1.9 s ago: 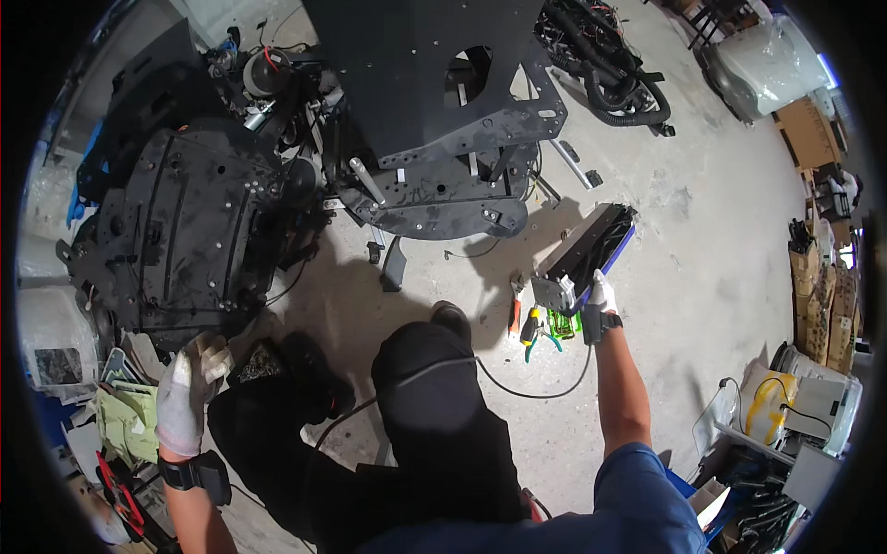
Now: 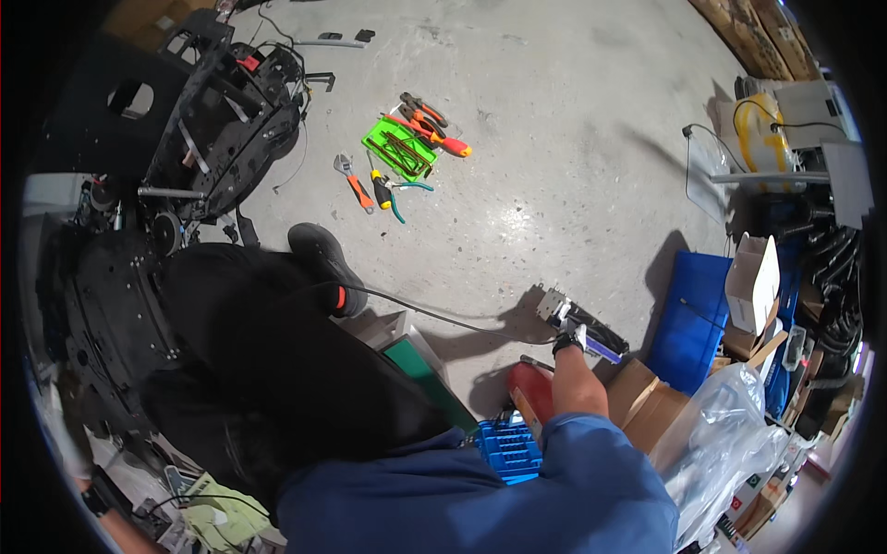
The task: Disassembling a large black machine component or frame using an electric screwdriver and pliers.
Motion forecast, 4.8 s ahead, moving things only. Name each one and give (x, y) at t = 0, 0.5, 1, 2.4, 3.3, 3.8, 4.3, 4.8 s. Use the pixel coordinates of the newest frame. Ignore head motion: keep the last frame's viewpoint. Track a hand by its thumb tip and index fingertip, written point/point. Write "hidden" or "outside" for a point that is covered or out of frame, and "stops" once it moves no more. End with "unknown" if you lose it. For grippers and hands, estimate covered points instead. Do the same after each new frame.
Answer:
black and purple brush module: (582, 325) (577, 332) (561, 345) hidden hidden hidden hidden hidden
large black sheet-metal frame: (111, 104) (111, 104) (111, 104) (99, 56) (91, 73) (50, 179) (57, 350) (93, 351)
right hand: (572, 315)/(562, 319) (535, 295)/(531, 299) (583, 202)/(582, 203) unknown

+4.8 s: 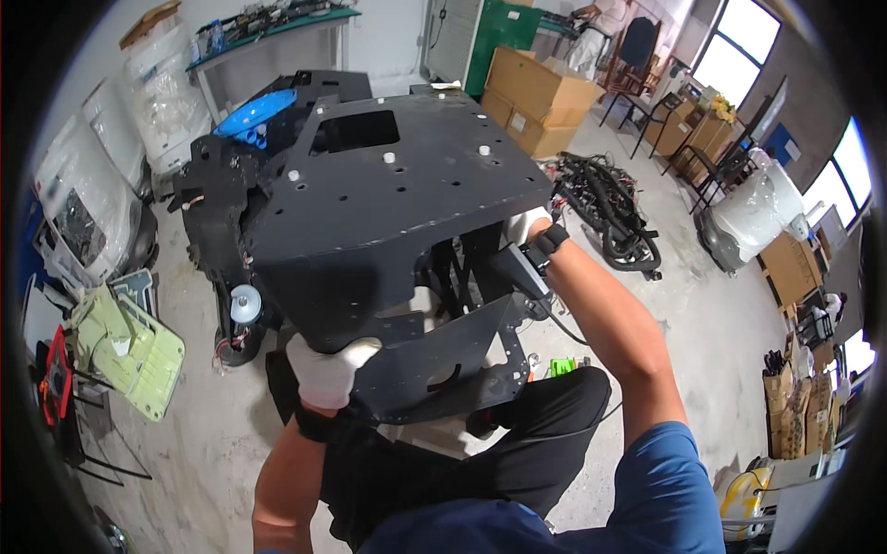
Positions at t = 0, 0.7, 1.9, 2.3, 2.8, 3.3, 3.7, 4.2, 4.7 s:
large black sheet-metal frame: (402, 249) (442, 264) (403, 297) (374, 320) (384, 310) (391, 318) (386, 316) (382, 326) (384, 330)
left hand: (373, 343)/(355, 319) (431, 359)/(415, 352) (387, 378)/(367, 383) (360, 394)/(343, 387) (370, 397)/(356, 396) (369, 407)/(360, 399) (307, 344)/(304, 336) (332, 338)/(309, 328) (303, 359)/(297, 329)
right hand: (485, 189)/(478, 179) (503, 260)/(495, 251) (445, 266)/(441, 251) (422, 277)/(422, 254) (431, 287)/(425, 288) (435, 296)/(433, 295) (436, 288)/(437, 293) (507, 235)/(493, 241) (531, 231)/(518, 234)

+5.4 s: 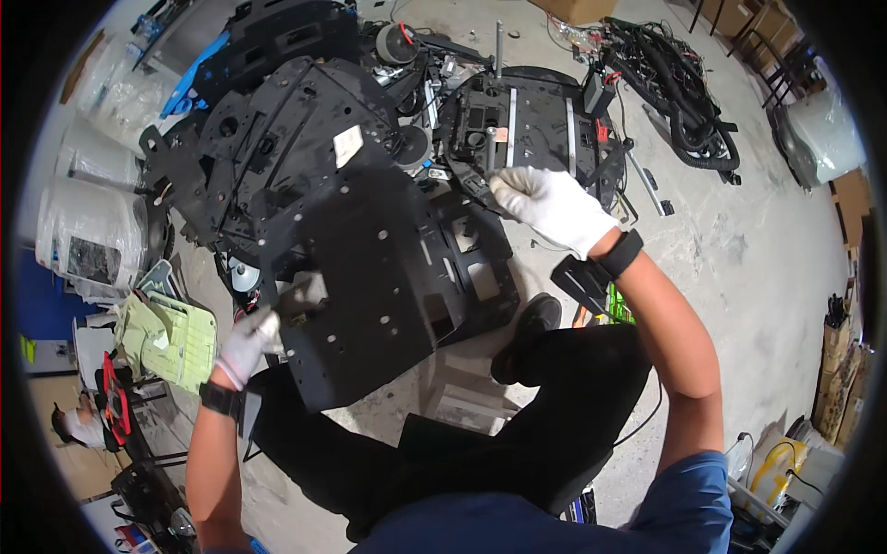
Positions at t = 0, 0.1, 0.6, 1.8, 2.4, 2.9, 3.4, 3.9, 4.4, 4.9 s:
large black sheet-metal frame: (374, 284) (378, 286) (384, 297) (378, 300) (425, 291) (460, 290) (408, 308) (408, 290) (430, 283) (438, 251)
left hand: (277, 320)/(280, 308) (268, 303)/(281, 298) (329, 317)/(333, 316) (306, 280)/(319, 270) (359, 263)/(346, 223) (378, 194)/(369, 175) (340, 194)/(337, 180) (340, 194)/(330, 181) (338, 224)/(334, 210) (337, 199)/(333, 181)
right hand: (503, 188)/(502, 185) (509, 193)/(511, 183) (407, 362)/(398, 312) (410, 266)/(440, 279) (458, 295)/(475, 299) (455, 330)/(474, 336) (461, 356)/(471, 359) (464, 304)/(480, 313) (485, 271)/(510, 279) (501, 204)/(512, 154)

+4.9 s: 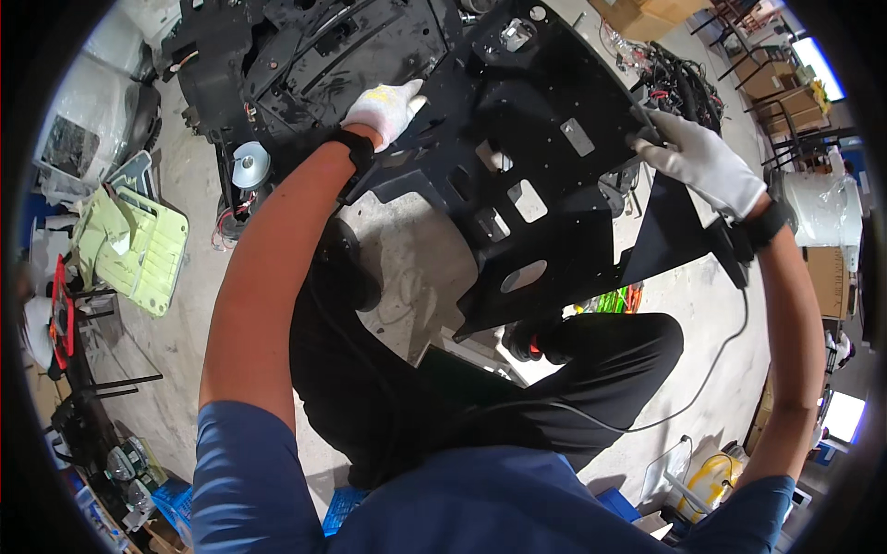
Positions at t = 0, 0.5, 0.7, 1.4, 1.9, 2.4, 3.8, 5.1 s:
large black sheet-metal frame: (541, 173) (545, 174) (545, 170) (536, 170) (537, 172) (537, 172) (546, 163) (571, 165)
left hand: (422, 100)/(416, 84) (437, 94)/(430, 78) (450, 86)/(441, 72) (440, 172)/(441, 132) (447, 176)/(446, 152) (442, 181)/(443, 153) (439, 211)/(431, 184) (431, 235)/(417, 211)
right hand: (649, 147)/(647, 119) (683, 186)/(693, 175) (697, 181)/(705, 168) (689, 216)/(701, 180) (697, 219)/(704, 193) (691, 216)/(707, 186) (699, 222)/(712, 190) (673, 250)/(700, 209)

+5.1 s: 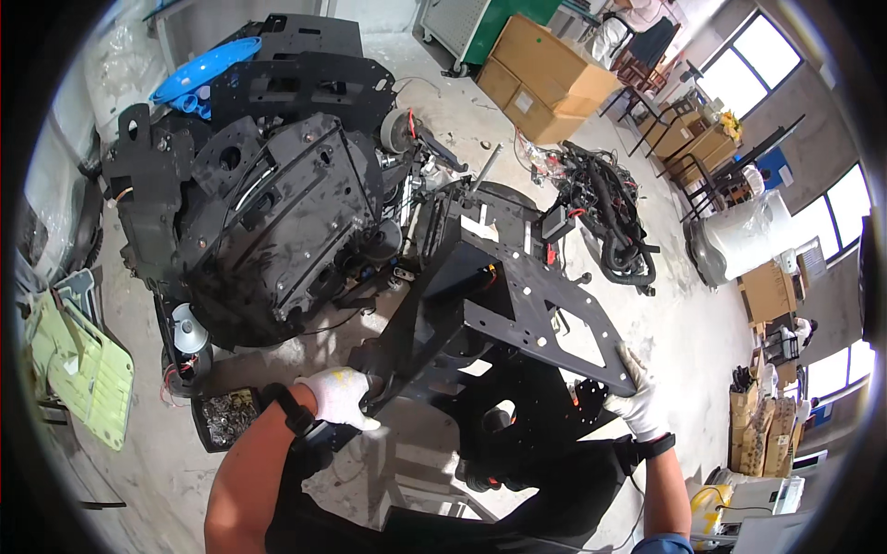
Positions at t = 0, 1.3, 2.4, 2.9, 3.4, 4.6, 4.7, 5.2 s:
large black sheet-metal frame: (499, 346) (490, 350) (486, 360) (487, 361) (467, 363) (482, 362) stops
left hand: (378, 427)/(360, 401) (445, 337)/(457, 298) (421, 353)/(422, 324) (456, 366)/(453, 316) (398, 342)/(398, 333) (420, 339)/(419, 357) (429, 340)/(416, 364) (403, 329)/(407, 348)
right hand: (602, 399)/(626, 348) (599, 404)/(624, 348) (622, 385)/(640, 342) (618, 383)/(629, 341) (614, 387)/(631, 340) stops

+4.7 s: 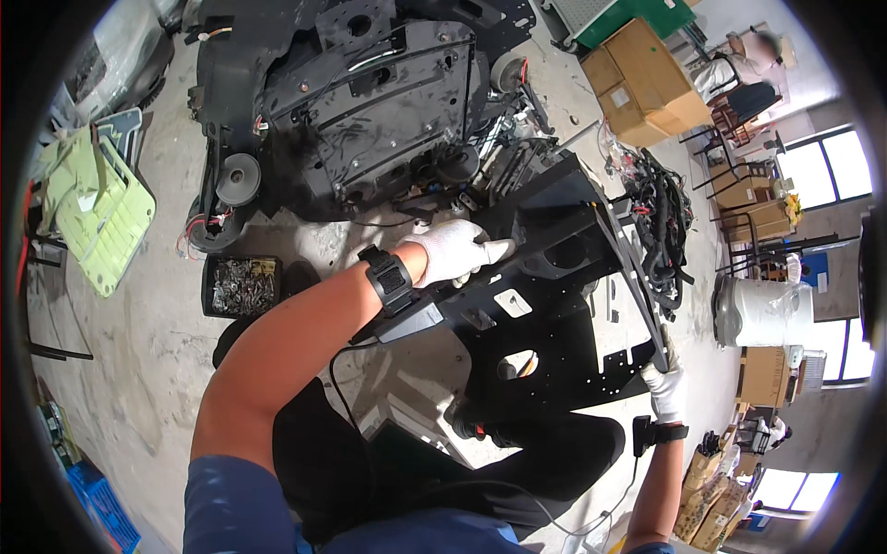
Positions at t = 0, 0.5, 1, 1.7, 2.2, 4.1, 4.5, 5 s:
large black sheet-metal frame: (541, 291) (544, 291) (555, 293) (572, 302) (562, 297) (508, 326) (514, 327) (515, 343)
left hand: (511, 246)/(485, 268) (484, 231)/(479, 253) (484, 233)/(476, 258) (465, 224)/(459, 241) (466, 231)/(459, 239) (437, 359)/(425, 360) (433, 351)/(426, 353) (390, 448)/(387, 435)
right hand: (640, 363)/(664, 326) (641, 363)/(665, 325) (641, 365)/(662, 329) (652, 313)/(644, 315) (626, 299)/(633, 291) (598, 313)/(627, 261) (605, 319)/(634, 266) (601, 326)/(628, 268)

